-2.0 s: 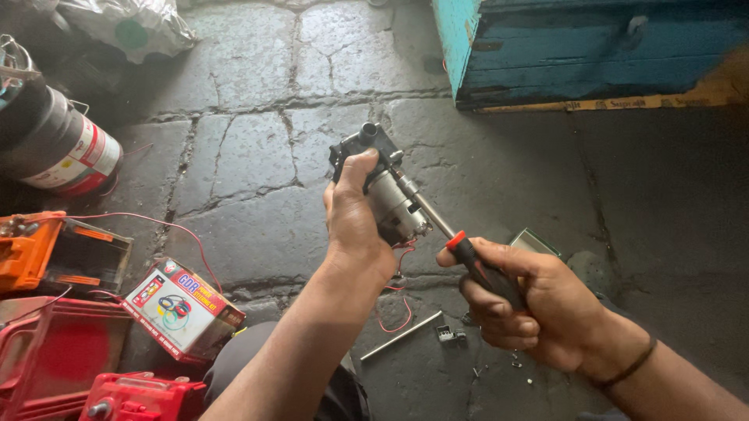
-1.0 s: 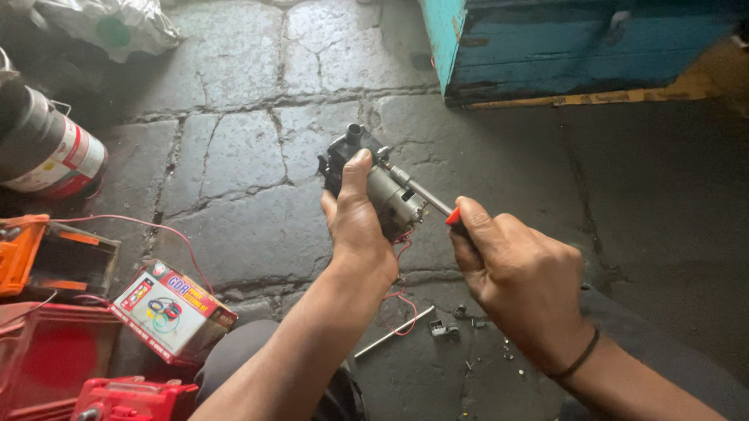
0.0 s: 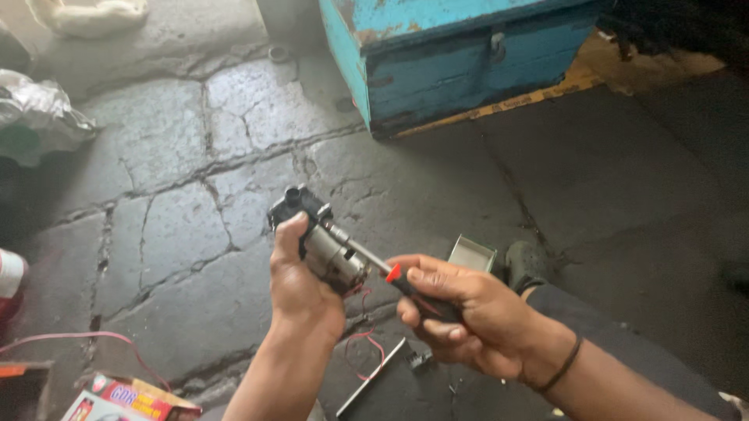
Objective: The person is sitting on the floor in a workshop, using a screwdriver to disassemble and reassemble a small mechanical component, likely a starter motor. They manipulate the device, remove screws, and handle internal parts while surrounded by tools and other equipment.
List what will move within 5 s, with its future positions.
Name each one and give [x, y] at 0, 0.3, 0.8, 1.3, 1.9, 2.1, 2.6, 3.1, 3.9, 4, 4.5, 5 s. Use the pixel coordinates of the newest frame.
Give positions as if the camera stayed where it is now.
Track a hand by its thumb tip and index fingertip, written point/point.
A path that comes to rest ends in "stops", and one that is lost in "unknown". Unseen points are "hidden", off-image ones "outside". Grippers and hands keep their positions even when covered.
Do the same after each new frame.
red and black screwdriver: [397, 276] [400, 268] [401, 263] [396, 270] [385, 270] [373, 257] [394, 269] [396, 265] [383, 257] [381, 257] [386, 261] [391, 250]
left hand: [298, 217]/[311, 225] [306, 210]/[318, 220] [300, 209]/[315, 217] [301, 212]/[301, 223] [291, 217]/[288, 224] [292, 214]/[282, 231] [300, 214]/[283, 227] [295, 213]/[282, 225] [285, 214]/[280, 229] [286, 214]/[281, 231] [286, 216]/[288, 223] [283, 218]/[296, 224]
right hand: [415, 272]/[385, 270] [409, 274]/[387, 257] [428, 261]/[393, 249] [403, 271]/[380, 249] [402, 281]/[372, 253] [396, 291]/[372, 254] [416, 269]/[376, 262] [424, 262]/[392, 247] [405, 281]/[388, 247] [401, 281]/[385, 241] [408, 262]/[385, 247] [439, 232]/[390, 240]

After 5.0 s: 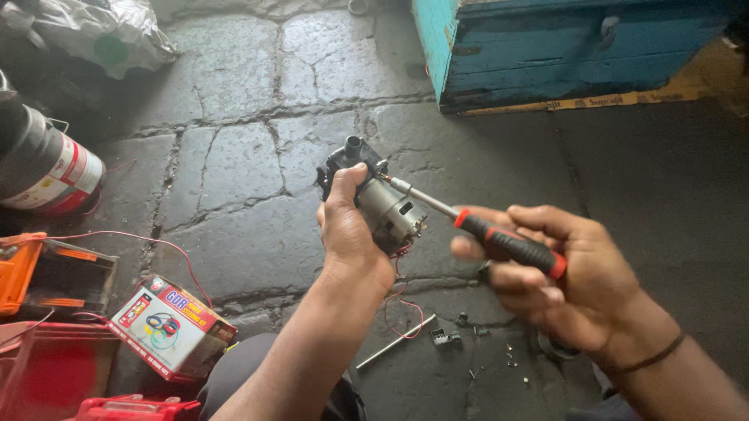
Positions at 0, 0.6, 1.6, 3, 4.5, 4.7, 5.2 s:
twin-motor pump with black head: [374, 196] [371, 189] [369, 190] [368, 192] [369, 198] [376, 193] [405, 202]
red and black screwdriver: [462, 219] [455, 215] [453, 222] [450, 219] [452, 234] [462, 223] [532, 212]
left hand: [355, 166]/[363, 175] [350, 162]/[361, 171] [349, 162]/[363, 168] [348, 163]/[359, 172] [355, 165]/[360, 173] [356, 161]/[340, 180] [403, 180]/[348, 209]
right hand: [521, 210]/[461, 209] [509, 224]/[477, 215] [492, 235]/[454, 222] [474, 253]/[465, 215] [493, 234]/[470, 226] [483, 258]/[482, 221] [500, 230]/[502, 221]

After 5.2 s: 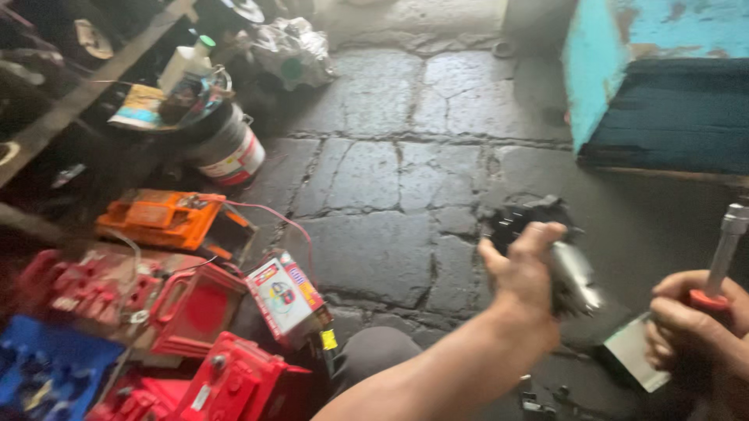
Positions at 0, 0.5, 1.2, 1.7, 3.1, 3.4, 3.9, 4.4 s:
twin-motor pump with black head: [552, 253] [573, 268] [570, 266] [562, 262] [544, 253] stops
red and black screwdriver: [712, 297] [650, 260] [653, 249] [627, 250] [600, 245] [599, 241] stops
left hand: [563, 232]/[482, 244] [590, 248]/[510, 255] [582, 243]/[494, 245] [571, 238]/[495, 240] [555, 230]/[480, 245] [552, 228]/[479, 244] [550, 229]/[477, 247] [551, 226]/[482, 243]
right hand: [660, 307]/[662, 297] [617, 265]/[610, 270] [606, 256]/[602, 263] [592, 254]/[596, 260] [579, 242]/[586, 249] [571, 242]/[577, 248] stops

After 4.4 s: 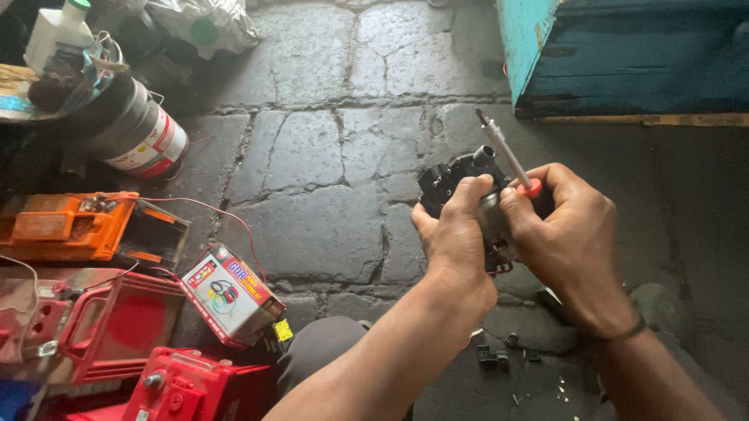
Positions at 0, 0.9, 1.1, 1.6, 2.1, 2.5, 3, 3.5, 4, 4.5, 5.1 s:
twin-motor pump with black head: [479, 207] [481, 207] [481, 207] [487, 209] [482, 203] [461, 197] [395, 197] [398, 193] [426, 187] [440, 187] [440, 195]
red and black screwdriver: [529, 187] [537, 185] [534, 187] [539, 187] [557, 197] [609, 233] [542, 352] [563, 337] [589, 246] [546, 261] [556, 267]
left hand: [486, 175]/[423, 201] [485, 177]/[422, 201] [487, 178]/[421, 202] [492, 180]/[416, 204] [476, 171]/[465, 180] [439, 163]/[449, 164] [360, 168]/[408, 176] [343, 158]/[420, 173] [389, 157]/[433, 152] [399, 165]/[438, 159] [396, 154]/[429, 152]
right hand: [509, 189]/[517, 194] [510, 193]/[516, 199] [510, 191]/[518, 200] [508, 188]/[519, 193] [527, 194]/[533, 210] [578, 234]/[581, 246] [528, 355]/[537, 363] [547, 339]/[556, 348] [582, 269]/[578, 236] [552, 288]/[538, 250] [564, 293]/[550, 254]

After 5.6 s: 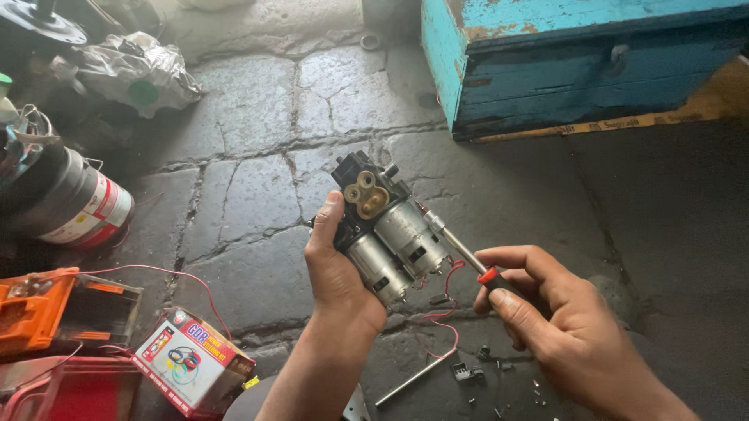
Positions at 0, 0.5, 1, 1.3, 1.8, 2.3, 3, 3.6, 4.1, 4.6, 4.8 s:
twin-motor pump with black head: [379, 227] [388, 229] [383, 226] [379, 227] [378, 226] [377, 222] [376, 220] [368, 212] [379, 302] [344, 338] [346, 332]
red and black screwdriver: [489, 276] [489, 275] [487, 278] [484, 276] [476, 277] [483, 271] [469, 257] [483, 252] [506, 300] [461, 338] [469, 334]
left hand: [335, 196]/[366, 195] [341, 195]/[377, 195] [349, 199]/[380, 197] [348, 199]/[384, 196] [346, 197]/[382, 194] [348, 198]/[383, 193] [352, 198]/[374, 191] [317, 192]/[349, 180] [342, 302]/[351, 262] [298, 270]/[319, 287] [308, 272]/[317, 288]
right hand: [498, 297]/[486, 265] [504, 293]/[484, 264] [511, 271]/[474, 267] [501, 274]/[472, 267] [487, 275]/[463, 267] [497, 282]/[474, 260] [468, 259]/[463, 256] [520, 273]/[487, 240] [527, 314]/[508, 289] [473, 338]/[467, 354] [475, 313]/[481, 379]

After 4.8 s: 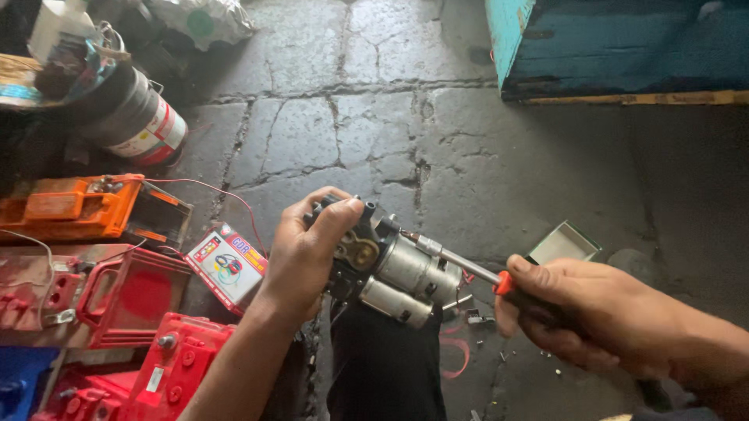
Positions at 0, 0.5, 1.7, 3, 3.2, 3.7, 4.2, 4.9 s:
twin-motor pump with black head: [384, 264] [395, 275] [392, 262] [391, 267] [392, 264] [395, 267] stops
red and black screwdriver: [504, 283] [521, 302] [501, 287] [512, 309] [497, 295] [511, 315] [508, 338] [506, 344]
left hand: [352, 203]/[359, 220] [366, 213]/[368, 232] [367, 205]/[365, 226] [377, 195]/[377, 201] [370, 184]/[373, 198] [376, 170]/[383, 198] [384, 176]/[388, 208] [391, 173]/[396, 203]
right hand: [513, 263]/[511, 326] [529, 270]/[561, 339] [507, 302]/[525, 335] [522, 336]/[515, 303] [527, 329]/[504, 295] [549, 336]/[525, 312] [525, 381]/[530, 336] [541, 348]/[498, 360]

